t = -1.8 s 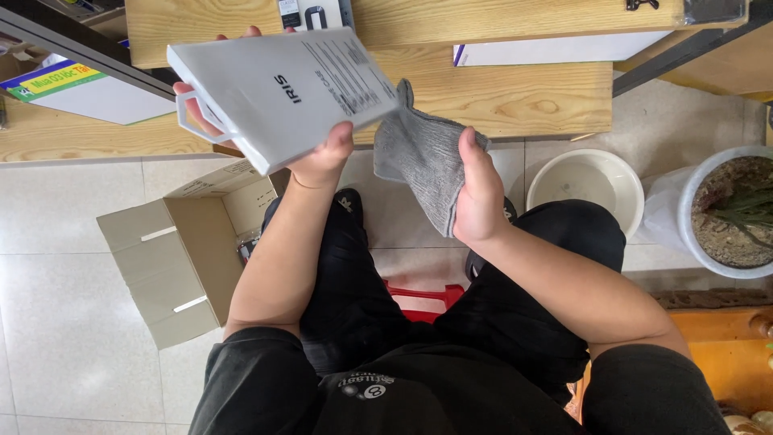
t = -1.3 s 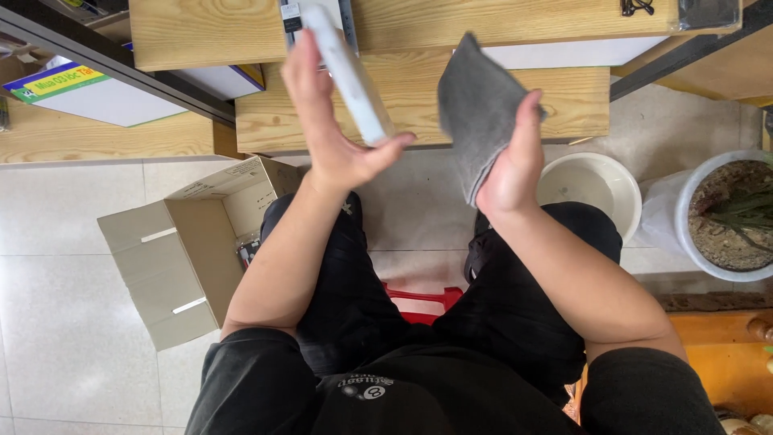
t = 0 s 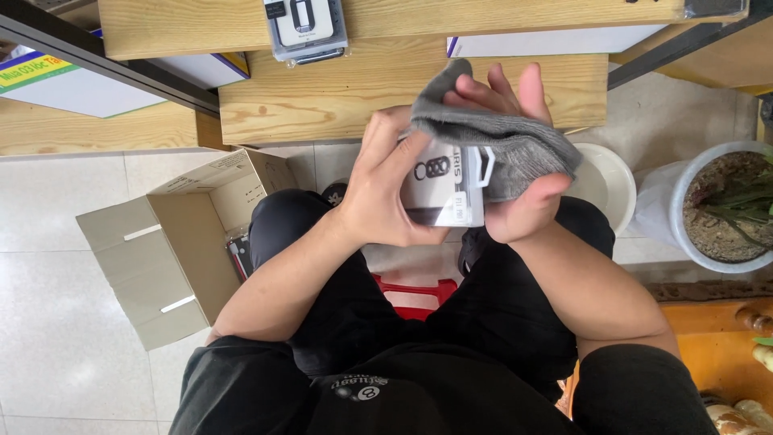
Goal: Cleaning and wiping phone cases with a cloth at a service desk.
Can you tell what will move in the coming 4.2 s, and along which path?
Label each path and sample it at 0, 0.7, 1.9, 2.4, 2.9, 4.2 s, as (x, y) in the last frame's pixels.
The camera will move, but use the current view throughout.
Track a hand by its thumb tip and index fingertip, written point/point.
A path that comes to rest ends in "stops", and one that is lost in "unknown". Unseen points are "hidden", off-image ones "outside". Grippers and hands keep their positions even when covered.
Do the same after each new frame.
IRIS phone case package: (440, 184) (403, 132) (384, 113) (394, 125) (413, 141) (342, 118)
gray cleaning cloth: (505, 139) (485, 144) (460, 148) (467, 119) (469, 113) (444, 130)
left hand: (457, 210)/(442, 130) (446, 170)/(394, 80) (436, 134)/(354, 53) (452, 146)/(383, 68) (450, 171)/(414, 82) (421, 132)/(357, 68)
right hand: (562, 185)/(528, 73) (532, 178)/(511, 77) (483, 169)/(476, 84) (501, 137)/(444, 96) (501, 139)/(439, 79) (433, 153)/(434, 96)

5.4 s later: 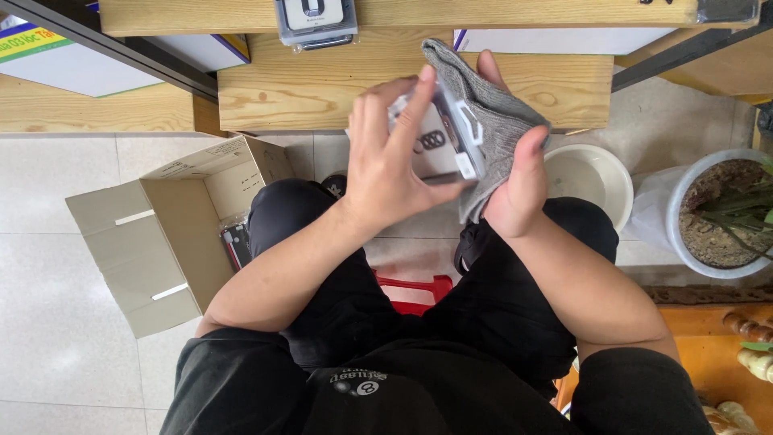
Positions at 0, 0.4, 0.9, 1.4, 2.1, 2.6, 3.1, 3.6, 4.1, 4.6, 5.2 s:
IRIS phone case package: (429, 143) (413, 112) (443, 160) (433, 181) (417, 185) (396, 127) (341, 113) (356, 120) (348, 90) (367, 129) (368, 119)
gray cleaning cloth: (493, 123) (484, 121) (498, 118) (506, 139) (510, 136) (536, 96) (439, 115) (447, 107) (492, 122) (454, 114) (477, 119)
left hand: (482, 170)/(423, 76) (465, 158)/(383, 49) (467, 219)/(444, 96) (446, 235)/(471, 133) (413, 211)/(457, 125) (457, 175)/(421, 60) (425, 120)/(352, 33) (446, 161)/(374, 50) (425, 100)/(323, 19) (455, 161)/(390, 58) (454, 148)/(374, 47)
right hand: (539, 129)/(484, 56) (523, 129)/(471, 63) (547, 125)/(469, 65) (567, 141)/(480, 89) (569, 139)/(493, 79) (611, 98)/(542, 42) (431, 179)/(412, 109) (446, 175)/(422, 101) (584, 100)/(534, 92) (459, 160)/(436, 96) (462, 110)/(464, 91)

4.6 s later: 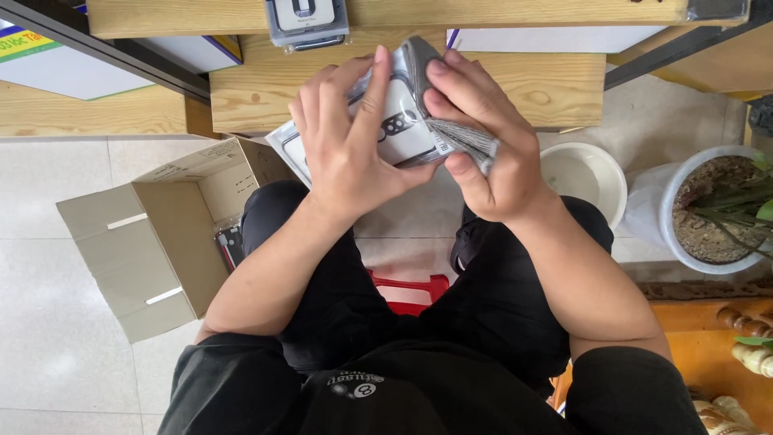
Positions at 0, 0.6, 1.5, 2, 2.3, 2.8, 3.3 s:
IRIS phone case package: (360, 127) (361, 117) (356, 125) (379, 146) (345, 117) (359, 101) (331, 114)
gray cleaning cloth: (447, 111) (471, 116) (462, 120) (478, 99) (462, 122) (510, 57) (575, 3)
left hand: (449, 159)/(381, 55) (448, 145)/(365, 43) (442, 127)/(377, 51) (455, 165)/(417, 78) (427, 106)/(348, 38) (399, 94)/(331, 22) (247, 69)/(352, 31)
right hand: (452, 158)/(429, 93) (455, 107)/(458, 88) (456, 102)/(446, 88) (459, 79)/(468, 70) (447, 99)/(457, 86) (602, 6)/(541, 3) outside

